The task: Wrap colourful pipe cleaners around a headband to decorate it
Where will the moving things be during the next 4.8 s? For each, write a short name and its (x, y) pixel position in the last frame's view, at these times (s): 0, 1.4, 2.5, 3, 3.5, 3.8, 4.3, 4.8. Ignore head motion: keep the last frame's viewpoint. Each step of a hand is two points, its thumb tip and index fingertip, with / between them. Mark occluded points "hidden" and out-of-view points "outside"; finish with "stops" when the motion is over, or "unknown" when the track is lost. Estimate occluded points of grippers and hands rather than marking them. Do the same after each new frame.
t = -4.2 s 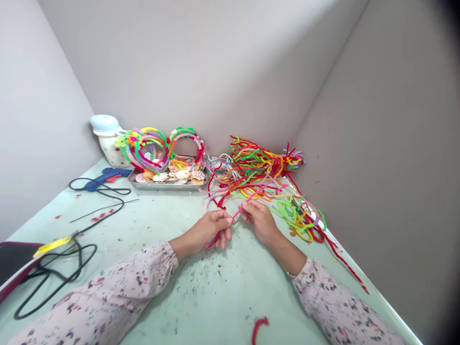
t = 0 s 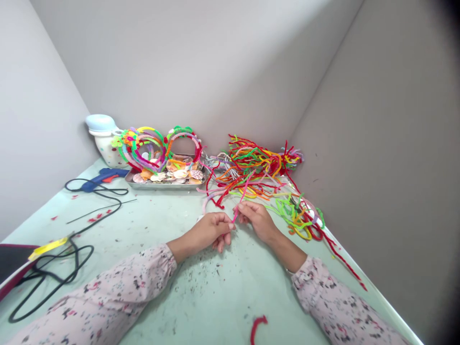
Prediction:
right hand: (239, 205)/(235, 213) (244, 200)/(243, 208) (247, 198)/(246, 207) (246, 198)/(247, 208) (245, 200)/(244, 209) (245, 200)/(244, 207) (242, 203)/(240, 211) (236, 210)/(237, 217)

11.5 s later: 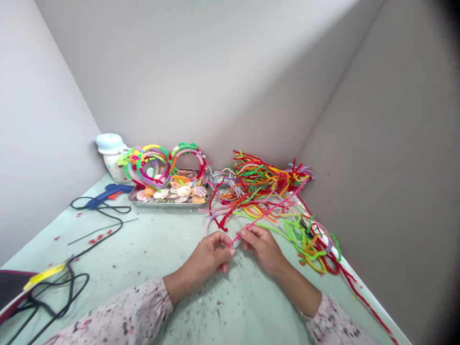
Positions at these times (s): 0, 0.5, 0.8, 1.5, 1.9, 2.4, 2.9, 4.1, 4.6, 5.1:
pink pipe cleaner: (255, 221) (255, 221) (254, 220) (255, 221) (257, 223) (257, 221) (256, 221) (235, 237) (229, 237) (227, 239)
left hand: (238, 249)/(231, 246) (235, 243)/(229, 251) (235, 243)/(229, 253) (234, 244)/(231, 253) (232, 246)/(230, 253) (230, 238)/(231, 248) (231, 240)/(231, 249) (229, 237)/(235, 234) (231, 242)/(233, 246) (231, 239)/(230, 242)
right hand: (241, 231)/(241, 239) (241, 232)/(241, 240) (240, 232)/(240, 240) (241, 232)/(239, 237) (243, 232)/(240, 237) (243, 230)/(240, 236) (243, 229)/(242, 237) (228, 272)/(231, 282) (226, 276)/(231, 286) (223, 277)/(236, 280)

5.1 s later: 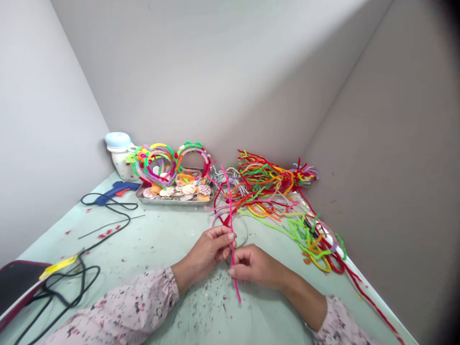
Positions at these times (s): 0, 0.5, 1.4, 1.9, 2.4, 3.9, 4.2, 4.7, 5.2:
pink pipe cleaner: (232, 236) (237, 245) (241, 245) (240, 248) (238, 251) (230, 270) (228, 275) stops
left hand: (236, 235)/(235, 239) (242, 243)/(239, 249) (242, 249)/(241, 254) (242, 250)/(239, 255) (242, 250)/(239, 255) (245, 253)/(239, 257) (245, 255)/(241, 261) (246, 257)/(242, 262) (247, 258)/(242, 263)
right hand: (229, 273)/(241, 276) (243, 233)/(243, 241) (244, 234)/(245, 240) (248, 228)/(246, 231) (253, 221)/(251, 226) (264, 214)/(263, 219) (264, 216)/(264, 220) (265, 216)/(266, 216) (268, 216)/(268, 217)

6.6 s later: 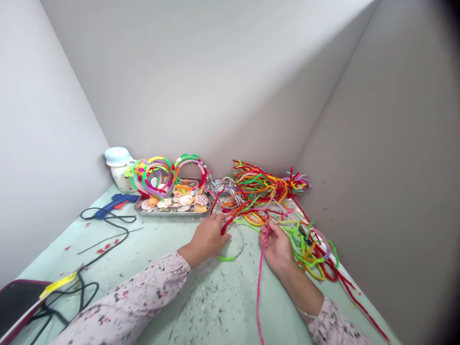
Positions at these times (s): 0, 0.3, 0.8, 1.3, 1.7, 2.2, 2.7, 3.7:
pink pipe cleaner: (259, 283) (259, 278) (261, 276) (262, 282) (257, 285) (314, 305) (295, 300) (272, 314)
partly wrapped headband: (228, 241) (228, 241) (228, 241) (226, 232) (238, 235) (238, 256) (238, 238) (231, 232)
long red pipe cleaner: (231, 219) (232, 221) (231, 192) (233, 200) (230, 197) (230, 189) hidden hidden
left hand: (228, 236)/(226, 221) (223, 232)/(227, 227) (228, 195)/(229, 195) (233, 202)/(233, 204) (232, 200)/(227, 201) (225, 185)/(225, 186) (246, 246)/(249, 243) (242, 252)/(246, 246)
right hand: (268, 223)/(270, 225) (268, 223)/(269, 226) (264, 223)/(265, 227) (244, 229)/(243, 236) (254, 227)/(254, 233) (255, 239)/(255, 246) (258, 229)/(257, 233) (248, 242)/(238, 228)

